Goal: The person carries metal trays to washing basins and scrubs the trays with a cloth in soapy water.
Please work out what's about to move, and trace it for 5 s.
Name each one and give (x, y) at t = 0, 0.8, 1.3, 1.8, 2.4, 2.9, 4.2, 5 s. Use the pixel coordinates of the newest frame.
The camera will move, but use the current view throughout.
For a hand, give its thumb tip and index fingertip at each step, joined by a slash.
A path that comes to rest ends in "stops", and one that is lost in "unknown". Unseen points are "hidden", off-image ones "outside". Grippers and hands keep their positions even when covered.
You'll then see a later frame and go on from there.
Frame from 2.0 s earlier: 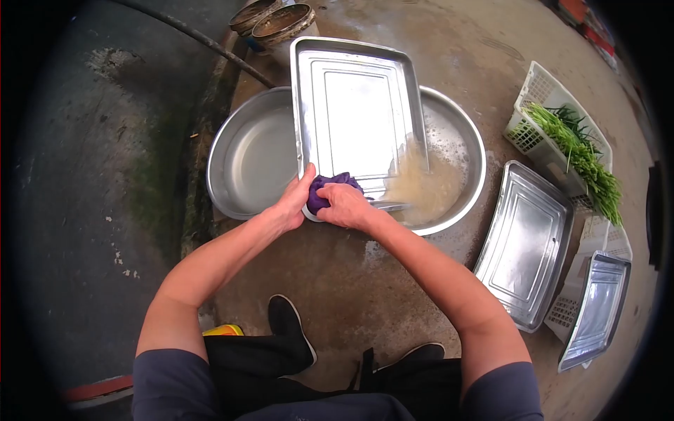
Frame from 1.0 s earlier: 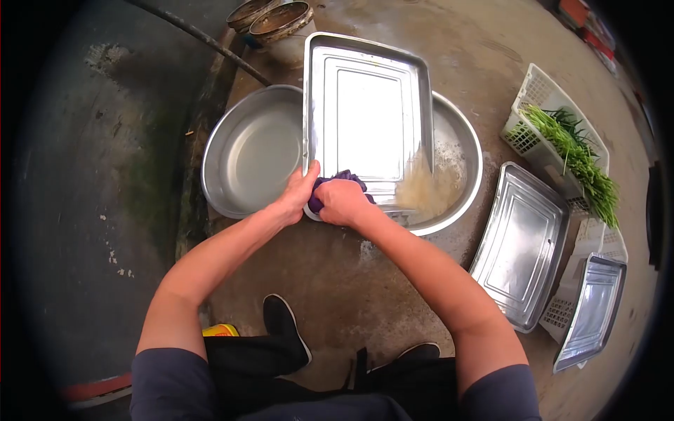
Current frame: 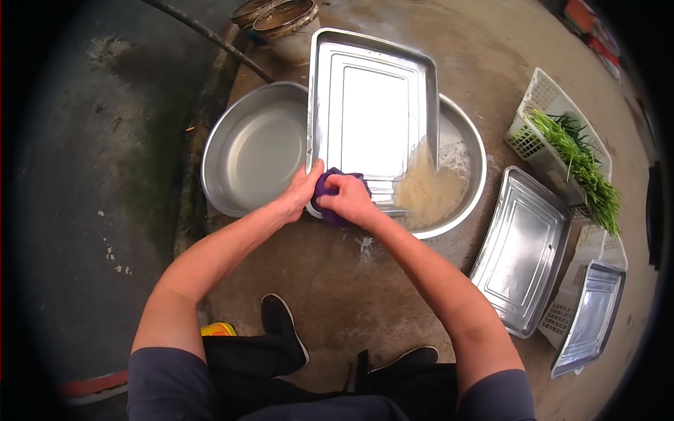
rectangular steel tray: (373, 123) (362, 134) (355, 142) (331, 165) (344, 180) (334, 151) (326, 149) (325, 153)
purple cloth: (335, 192) (387, 159) (365, 160) (394, 166) (403, 184) (350, 179) (391, 157) (374, 154)
left hand: (319, 161)/(320, 164) (323, 188)/(323, 176) (311, 200)/(315, 183) (248, 159)/(262, 149) (297, 223)/(290, 207) (263, 182)/(268, 159) (268, 169)/(270, 157) (256, 155)/(274, 157)
right hand: (320, 200)/(326, 187) (370, 166)/(375, 154) (345, 162)/(350, 152) (392, 141)/(398, 138) (393, 187)/(401, 180) (336, 197)/(341, 183) (373, 160)/(376, 151) (359, 162)/(361, 152)

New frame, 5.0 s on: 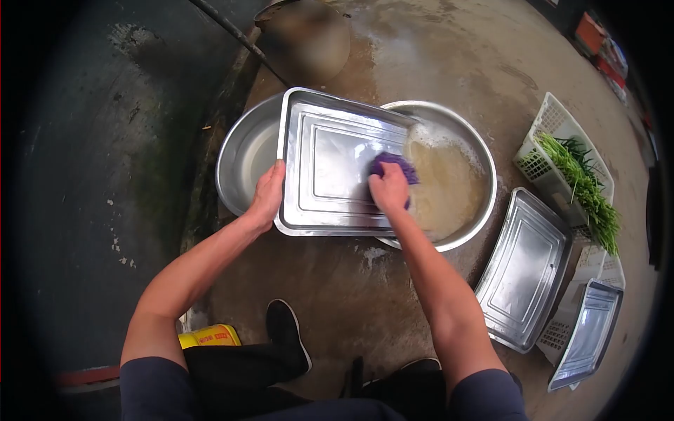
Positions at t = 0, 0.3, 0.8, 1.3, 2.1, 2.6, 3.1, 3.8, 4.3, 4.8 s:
rectangular steel tray: (348, 164) (348, 168) (351, 168) (358, 169) (363, 141) (375, 138) (375, 133) (372, 141) (367, 143) (360, 148)
purple cloth: (392, 168) (303, 184) (375, 205) (329, 209) (417, 172) (416, 175) (406, 216) (410, 122) (429, 175) (402, 213)
left hand: (280, 160)/(296, 164) (274, 162)/(292, 166) (282, 164)/(298, 165) (288, 168)/(296, 165) (272, 155)/(290, 117) (293, 138)/(314, 93) (294, 133)/(311, 88) (301, 150)/(314, 107) (302, 142)/(318, 102) (298, 137)/(312, 109)
right hand: (377, 175)/(379, 166) (288, 204)/(287, 189) (375, 219)/(373, 215) (299, 230)/(300, 224) (422, 150)/(422, 149) (410, 186)/(416, 170) (397, 207)/(400, 203) (399, 145)/(407, 114) (418, 189)/(418, 182) (400, 217)/(398, 214)

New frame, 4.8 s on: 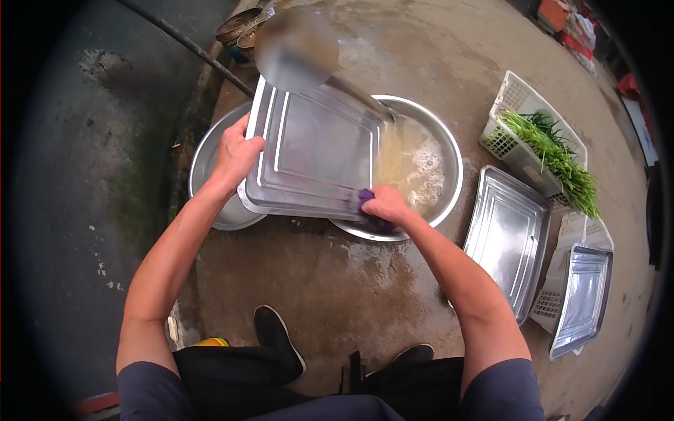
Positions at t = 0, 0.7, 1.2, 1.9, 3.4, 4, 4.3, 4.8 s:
rectangular steel tray: (318, 145) (319, 142) (319, 141) (319, 147) (323, 152) (336, 147) (351, 151) (338, 113)
purple cloth: (371, 204) (371, 206) (349, 179) (381, 139) (386, 169) (398, 210) (411, 198) (435, 176)
left hand: (258, 142)/(269, 115) (256, 141)/(261, 109) (257, 146)/(263, 108) (262, 160)/(270, 125) (268, 164)/(272, 122) (293, 101)/(297, 70) (304, 112)/(319, 111) (248, 22)/(255, 31)
right hand: (368, 209)/(367, 206) (376, 219)/(375, 207) (338, 176)/(338, 173) (372, 134)/(377, 131) (378, 174)/(383, 171) (391, 207)/(391, 209) (407, 191)/(406, 193) (438, 158)/(435, 160)

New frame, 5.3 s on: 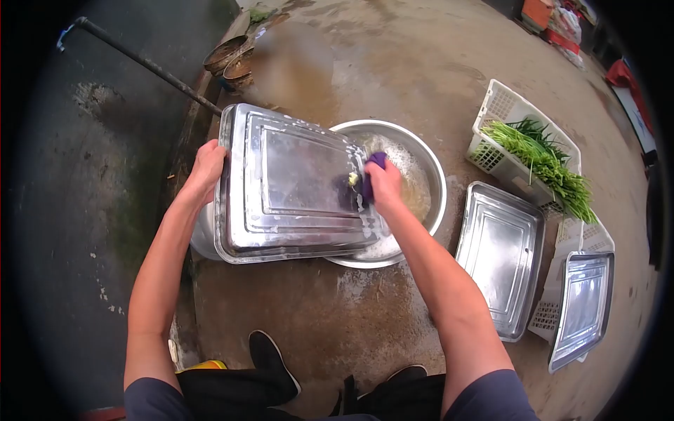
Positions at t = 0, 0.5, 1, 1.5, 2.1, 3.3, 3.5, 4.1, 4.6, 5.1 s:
rectangular steel tray: (300, 183) (300, 189) (299, 190) (297, 186) (293, 190) (307, 178) (297, 180) (308, 174) (302, 182) (314, 189)
purple cloth: (373, 174) (349, 168) (352, 172) (264, 207) (373, 198) (364, 106) (388, 131) (397, 195) (368, 153) (298, 72)
left hand: (225, 152)/(234, 150) (227, 163)/(236, 160) (230, 167)/(239, 162) (224, 167)/(232, 164) (222, 165)/(231, 162) (264, 207)/(257, 134) (252, 216)/(247, 143) (247, 205)/(247, 146) (250, 181)/(246, 149) (266, 125)/(285, 129)
right hand: (367, 168)/(371, 165) (342, 177)/(348, 170) (346, 184)/(351, 176) (275, 252)/(264, 223) (371, 204)/(378, 201) (355, 84)/(362, 85) (384, 106)/(392, 106) (392, 182)/(392, 188) (363, 147)/(371, 149) (290, 91)/(299, 74)

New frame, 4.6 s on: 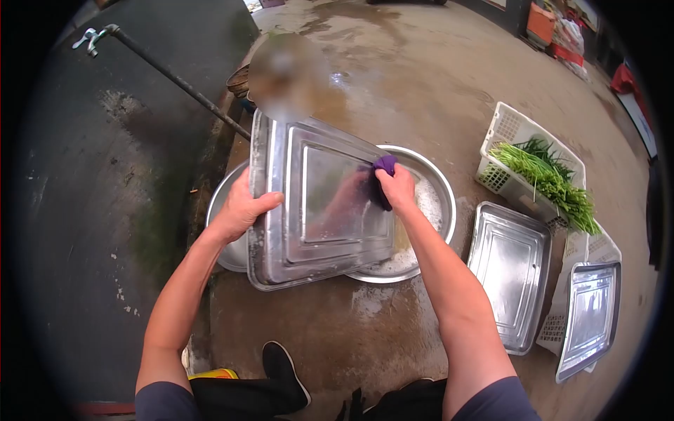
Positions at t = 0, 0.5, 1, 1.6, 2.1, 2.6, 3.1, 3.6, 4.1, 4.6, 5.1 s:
rectangular steel tray: (326, 200) (338, 205) (350, 219) (336, 179) (321, 194) (317, 201) (313, 215) (310, 218) (313, 217) (311, 207) (305, 217)
purple cloth: (383, 176) (324, 102) (307, 116) (278, 218) (355, 236) (397, 243) (330, 208) (367, 196) (405, 191) (402, 206) (401, 252)
left hand: (281, 196)/(276, 168) (298, 148)/(312, 152) (293, 125)/(334, 131) (282, 138)/(294, 142) (266, 140)/(276, 145) (253, 152)/(263, 159) (257, 176)/(264, 180) (264, 199)/(272, 191) (248, 215)/(261, 189) (252, 210)/(264, 183) (252, 203)/(262, 190)
right hand: (379, 170)/(386, 173) (317, 120)/(325, 105) (309, 138)/(312, 124) (292, 242)/(294, 232) (365, 270)/(362, 263) (404, 248)/(402, 245) (328, 214)/(332, 206) (369, 204)/(373, 196) (403, 186)/(402, 182) (401, 202)/(399, 198) (393, 243)/(393, 242)

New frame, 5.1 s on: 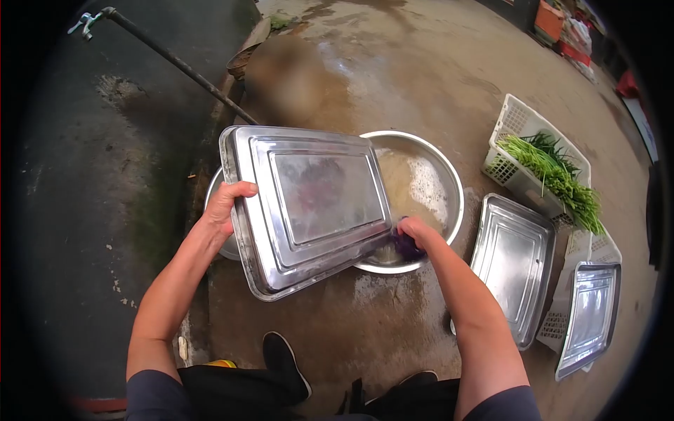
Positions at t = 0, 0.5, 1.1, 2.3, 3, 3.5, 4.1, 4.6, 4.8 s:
rectangular steel tray: (311, 204) (312, 202) (320, 190) (320, 194) (340, 189) (346, 194) (337, 194) stops
purple cloth: (406, 242) (376, 244) (396, 227) (380, 244) (397, 133) (338, 121) (423, 119) (364, 114) (412, 118)
left hand: (255, 188)/(265, 175) (265, 196)/(272, 183) (282, 194)/(288, 184) (283, 200)/(289, 192) (304, 223)/(287, 220) (308, 228)/(296, 214) (290, 232)/(285, 206) (286, 226)/(285, 188) (280, 236)/(288, 184)
right hand: (399, 232)/(399, 232) (380, 225)/(382, 224) (397, 212)/(398, 211) (376, 239)/(374, 238) (390, 146)/(400, 138) (361, 144)/(363, 131) (433, 137)/(433, 124) (386, 133)/(383, 123) (428, 134)/(426, 125)

